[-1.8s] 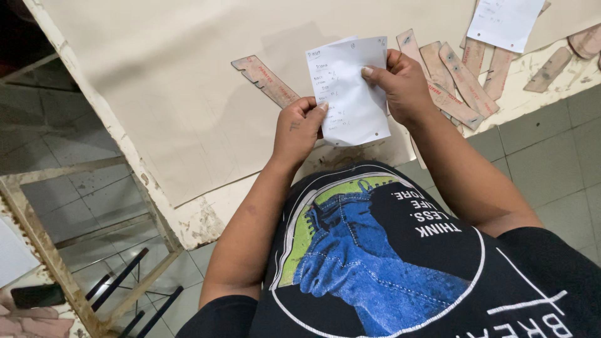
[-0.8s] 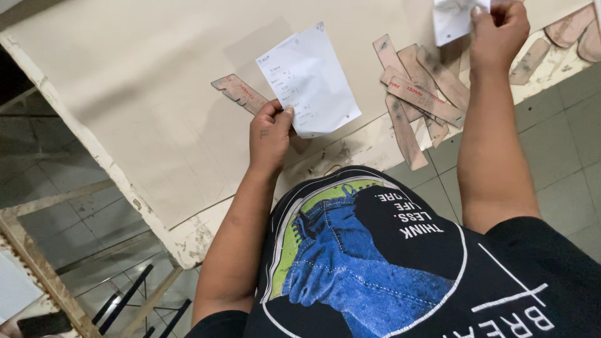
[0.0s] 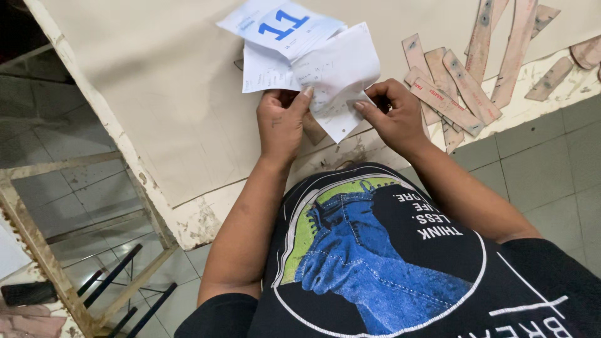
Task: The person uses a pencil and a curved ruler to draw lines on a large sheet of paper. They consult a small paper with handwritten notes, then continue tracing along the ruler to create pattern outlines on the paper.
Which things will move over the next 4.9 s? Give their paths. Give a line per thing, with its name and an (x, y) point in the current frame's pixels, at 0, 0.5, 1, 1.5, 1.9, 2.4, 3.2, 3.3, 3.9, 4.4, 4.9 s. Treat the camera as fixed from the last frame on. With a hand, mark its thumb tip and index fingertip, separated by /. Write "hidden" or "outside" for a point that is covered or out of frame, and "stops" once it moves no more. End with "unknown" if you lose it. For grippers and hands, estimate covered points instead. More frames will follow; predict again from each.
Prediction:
small white handwritten note: hidden hidden hidden hidden hidden hidden (334, 63) (330, 68) (322, 88) stops
long handwritten calendar page with blue 11: (310, 54) (309, 50) (310, 51) (312, 48) (313, 47) (316, 49) (472, 29) (448, 27) (400, 57) stops
thin yellow pencil: hidden hidden hidden hidden hidden hidden hidden hidden hidden (320, 106) (295, 157)
left hand: (310, 90)/(306, 82) (309, 87)/(307, 70) (298, 79)/(293, 63) (298, 76)/(293, 60) (299, 76)/(293, 60) (302, 78)/(299, 64) (314, 98)/(315, 80) (312, 97)/(314, 77) (279, 112)/(269, 96) (182, 152)/(169, 143) (176, 153)/(161, 141)
right hand: (361, 107)/(370, 100) (375, 81)/(377, 58) (365, 100)/(366, 85) (366, 101)/(369, 86) (367, 100)/(369, 85) (373, 88)/(371, 79) (506, 39)/(555, 6) (484, 37)/(521, 3) (444, 40)/(442, 42) (299, 110)/(297, 106) (279, 157)/(282, 152)

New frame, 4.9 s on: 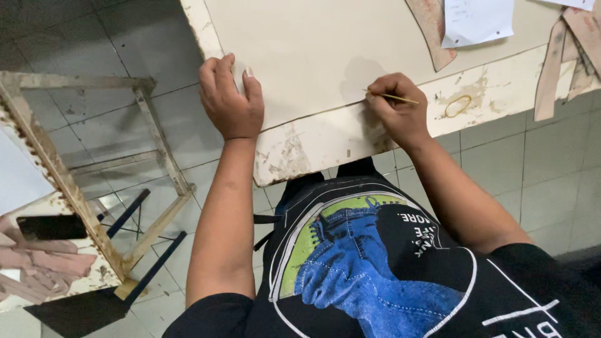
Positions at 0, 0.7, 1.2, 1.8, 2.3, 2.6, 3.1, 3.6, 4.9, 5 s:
small white handwritten note: (479, 16) (479, 16) (479, 16) (479, 16) (479, 16) (479, 16) (479, 16) outside outside outside
long handwritten calendar page with blue 11: (573, 4) (573, 4) (573, 4) (573, 4) (573, 4) (573, 4) (573, 4) (573, 4) outside outside
thin yellow pencil: (393, 97) (386, 107) (396, 101) outside outside outside outside hidden hidden outside
left hand: (248, 75)/(231, 57) (251, 81)/(231, 60) (251, 81)/(232, 61) (255, 82)/(234, 61) (256, 84)/(235, 62) (255, 83)/(234, 63) (250, 80)/(231, 60) (328, 70)/(315, 45) outside outside
right hand: (371, 95)/(376, 89) (365, 105)/(371, 104) (373, 101)/(378, 96) outside outside outside outside (445, 18)/outside outside outside

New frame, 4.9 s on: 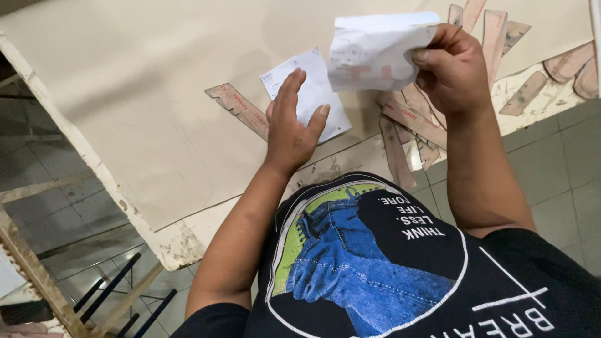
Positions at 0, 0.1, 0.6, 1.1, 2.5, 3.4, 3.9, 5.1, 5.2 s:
small white handwritten note: (310, 94) (310, 94) (310, 94) (310, 94) (310, 94) (310, 94) (310, 94) (307, 98) (328, 98)
long handwritten calendar page with blue 11: (380, 51) (372, 69) (346, 91) (343, 88) (332, 81) (325, 74) (328, 71) (369, 56) (386, 66)
thin yellow pencil: hidden (464, 37) (432, 55) (430, 65) hidden hidden hidden hidden hidden
left hand: (324, 112)/(302, 76) (323, 103)/(317, 66) (326, 117)/(317, 70) (327, 129)/(319, 75) (321, 129)/(310, 75) (312, 123)/(302, 76) (264, 105)/(227, 89) (265, 154)/(245, 136) (246, 159)/(227, 146)
right hand: (421, 51)/(420, 48) (424, 64)/(424, 57) (398, 71)/(393, 61) (389, 79)/(389, 70) (375, 87)/(378, 70) (367, 83)/(368, 64) (368, 80)/(369, 63) (326, 121)/(321, 100) (343, 97)/(342, 75)

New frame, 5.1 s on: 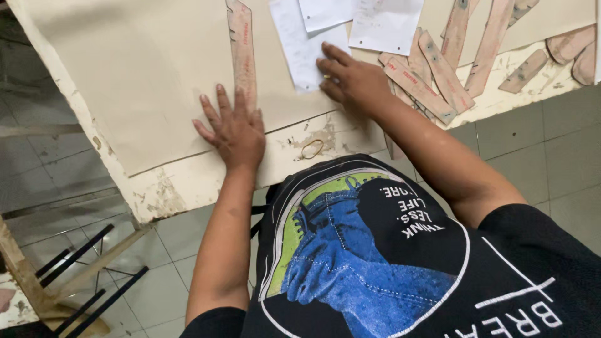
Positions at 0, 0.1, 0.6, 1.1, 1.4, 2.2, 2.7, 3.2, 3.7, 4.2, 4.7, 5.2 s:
small white handwritten note: (308, 49) (331, 49) (340, 46) stops
long handwritten calendar page with blue 11: (376, 19) (392, 27) (330, 12) (330, 12) (330, 12) (330, 12) (330, 12) (330, 12) (330, 12) (330, 12) hidden hidden
curved notched cardboard template with pointed end: (243, 58) (239, 65) (197, 58) (183, 49) (180, 59) stops
long curved cardboard template with blue spot: (456, 30) (456, 30) (456, 30) (456, 30) (456, 30) (456, 30) (456, 30) (456, 30) (456, 30) (453, 57) (310, 15) (252, 18)
straight cardboard template with red lettering: (418, 88) (417, 85) (414, 73) (372, 65) (343, 59) (320, 96) (323, 95) (323, 94) (323, 86) (325, 34) (321, 41) (321, 41)
straight cardboard template with blue mark: (445, 71) (445, 71) (436, 66) (369, 70) (325, 73) hidden hidden hidden hidden hidden hidden (290, 66)
left hand: (257, 114)/(238, 92) (236, 117)/(219, 100) (202, 109)/(195, 105) (178, 98)/(170, 93) (269, 90)/(266, 73) (317, 122)/(317, 82) (311, 149)/(326, 112) (310, 149)/(325, 112) (308, 139)/(325, 103) (293, 68)/(301, 36) (305, 50)/(321, 38) (266, 52)/(281, 36)
right hand: (324, 86)/(321, 63) (344, 61)/(346, 37) (415, 92)/(452, 73) unknown

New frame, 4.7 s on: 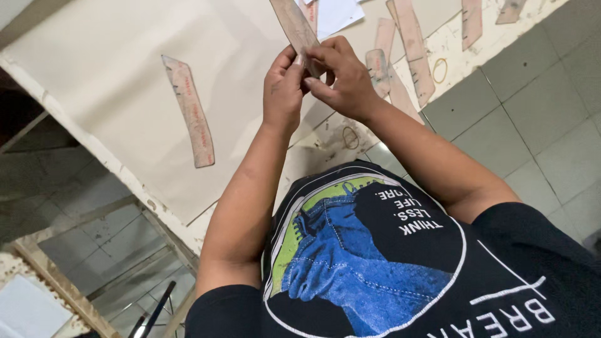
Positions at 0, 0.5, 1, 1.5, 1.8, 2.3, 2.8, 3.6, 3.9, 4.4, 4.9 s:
thin yellow pencil: hidden hidden (290, 64) (295, 75) (282, 110) hidden hidden hidden (261, 118) (254, 114) (249, 117)
curved notched cardboard template with pointed end: (192, 110) (192, 110) (192, 110) (192, 110) (192, 110) (192, 110) (192, 110) (182, 138) (245, 122) (247, 127) (244, 132)
long curved cardboard template with blue spot: (296, 26) (238, 53) (230, 75) (253, 89) (237, 124) (233, 127) (243, 93) (267, 97) (270, 118) stops
large cream sheet: (216, 80) (216, 80) (216, 80) (216, 80) (216, 80) (209, 137) (207, 130) (152, 177) stops
left hand: (299, 58)/(309, 44) (266, 73)/(273, 55) (258, 89)/(259, 81) (227, 133)/(213, 114) (239, 139)/(231, 119) (252, 170)/(245, 165) (251, 175)/(247, 172) (210, 162)/(182, 153) (255, 150)/(242, 141) (243, 151)/(217, 118) (242, 151)/(213, 118)
right hand: (314, 76)/(313, 50) (295, 93)/(289, 77) (283, 82)/(282, 77) (293, 91)/(294, 82) (281, 126)/(285, 115) (277, 125)/(269, 104) (284, 110)/(278, 85) (282, 99)/(284, 81) (252, 132)/(250, 125) (249, 129)/(253, 118) (253, 130)/(240, 114)

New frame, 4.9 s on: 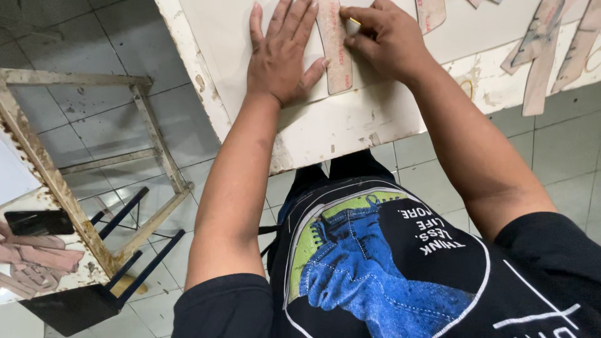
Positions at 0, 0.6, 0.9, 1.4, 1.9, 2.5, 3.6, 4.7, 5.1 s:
thin yellow pencil: (354, 21) (353, 23) (354, 23) (353, 25) (375, 24) (365, 15) (367, 69) (344, 93) (364, 89)
left hand: (325, 61)/(311, 2) (323, 59)/(311, 3) (325, 66)/(315, 6) (329, 73)/(314, 8) (328, 73)/(331, 26) (329, 71)/(331, 23) (329, 71)/(330, 22) (326, 71)/(329, 25) (326, 73)/(329, 27)
right hand: (349, 40)/(345, 12) (347, 42)/(342, 16) (347, 42)/(345, 14) (347, 44)/(344, 13) (380, 7)/(376, 16) (360, 16)/(357, 14) (361, 75)/(362, 72) (350, 102)/(350, 94) (368, 79)/(370, 78)

